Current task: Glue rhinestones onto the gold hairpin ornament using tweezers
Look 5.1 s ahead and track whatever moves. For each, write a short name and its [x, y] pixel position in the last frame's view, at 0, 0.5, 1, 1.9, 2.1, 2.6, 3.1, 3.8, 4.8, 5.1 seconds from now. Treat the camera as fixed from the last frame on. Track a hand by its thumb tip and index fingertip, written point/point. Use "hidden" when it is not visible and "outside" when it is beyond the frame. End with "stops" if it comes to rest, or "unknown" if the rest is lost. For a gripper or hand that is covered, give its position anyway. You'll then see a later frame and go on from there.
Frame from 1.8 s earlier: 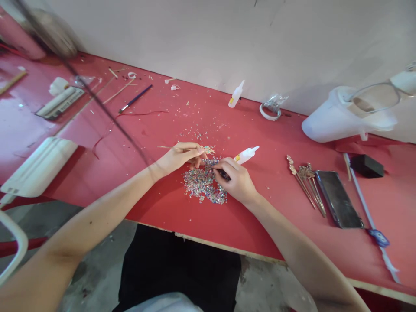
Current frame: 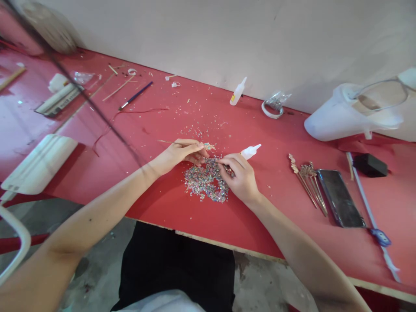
gold hairpin with ornament head: [191, 145] [191, 150] [173, 131] [188, 146] [191, 149] [190, 148] [184, 138] [186, 144] stops
left hand: [204, 146]/[207, 155] [206, 152]/[210, 158] [187, 127]/[194, 130] [203, 148]/[208, 154] [204, 152]/[209, 157] [205, 151]/[209, 157] [198, 138]/[203, 141] [202, 143]/[206, 148] stops

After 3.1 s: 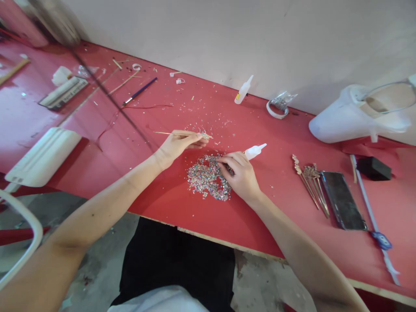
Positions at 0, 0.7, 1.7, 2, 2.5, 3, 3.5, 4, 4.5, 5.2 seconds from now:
gold hairpin with ornament head: [188, 135] [191, 141] [191, 141] [192, 141] [192, 142] [191, 141] [197, 153] stops
small tweezers-like picking tool: [222, 162] [222, 162] [221, 162] [221, 162] [222, 162] [226, 163] [232, 162] stops
left hand: [202, 135]/[208, 139] [206, 141]/[211, 146] [206, 142]/[210, 148] [206, 143]/[210, 148] [207, 143]/[210, 149] [206, 143]/[210, 149] [213, 159]/[213, 167] [213, 163]/[215, 170] stops
right hand: [220, 164]/[215, 162] [220, 164]/[214, 163] [219, 164]/[215, 163] [219, 164]/[216, 163] [219, 164]/[216, 164] [224, 165]/[220, 164] [232, 166]/[228, 163] [230, 167]/[226, 164] stops

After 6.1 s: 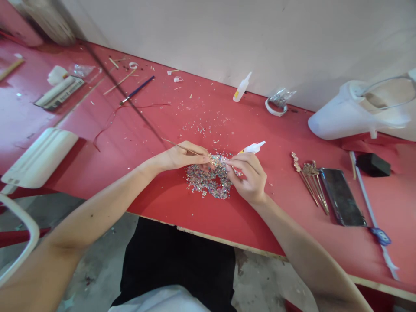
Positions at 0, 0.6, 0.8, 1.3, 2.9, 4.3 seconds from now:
gold hairpin with ornament head: [197, 154] [197, 154] [198, 156] [199, 158] [200, 164] [194, 152]
small tweezers-like picking tool: [231, 163] [232, 162] [233, 161] [237, 159] hidden [224, 170]
left hand: [212, 161]/[213, 168] [211, 161]/[213, 167] [212, 164]/[211, 168] [212, 164]/[209, 169] [214, 158]/[207, 162] [205, 143]/[201, 149]
right hand: [229, 166]/[224, 165] [230, 166]/[225, 163] [232, 165]/[226, 161] [234, 162]/[232, 158] unknown

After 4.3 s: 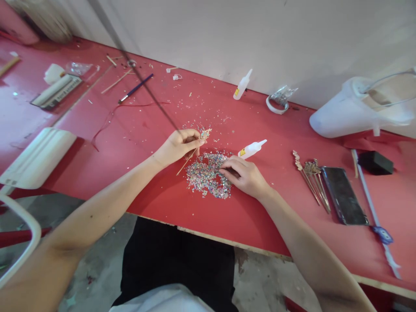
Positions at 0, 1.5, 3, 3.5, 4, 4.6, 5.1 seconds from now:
small tweezers-like picking tool: [224, 169] [225, 171] [223, 169] [221, 171] [221, 170] [229, 158] [229, 160]
right hand: [222, 171]/[222, 171] [222, 172]/[222, 174] [220, 173]/[218, 171] [220, 173]/[217, 171] [221, 172]/[218, 170] [228, 158]/[232, 162] [227, 162]/[228, 166]

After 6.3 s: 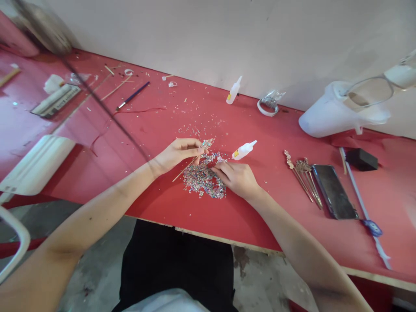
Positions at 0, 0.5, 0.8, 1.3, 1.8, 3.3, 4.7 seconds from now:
small tweezers-like picking tool: [221, 161] [228, 155] [227, 155] [223, 156] [219, 162] [219, 166] [216, 164]
right hand: [215, 168]/[217, 169] [231, 162]/[226, 153] [228, 161]/[228, 158] [223, 161]/[224, 158] [218, 164]/[218, 162] [217, 169]/[215, 167] [216, 166]/[213, 165]

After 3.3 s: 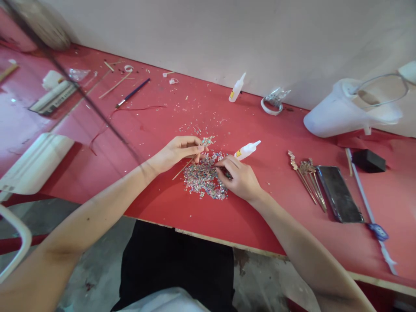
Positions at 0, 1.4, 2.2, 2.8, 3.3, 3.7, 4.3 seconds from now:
small tweezers-like picking tool: [221, 166] [218, 164] [220, 164] [220, 164] [221, 165] [222, 165] [232, 160]
right hand: [219, 169]/[216, 168] [217, 166]/[214, 165] [218, 165]/[216, 165] [218, 166]/[216, 165] [220, 166]/[217, 166] [220, 168]/[218, 167] [233, 161]/[234, 162]

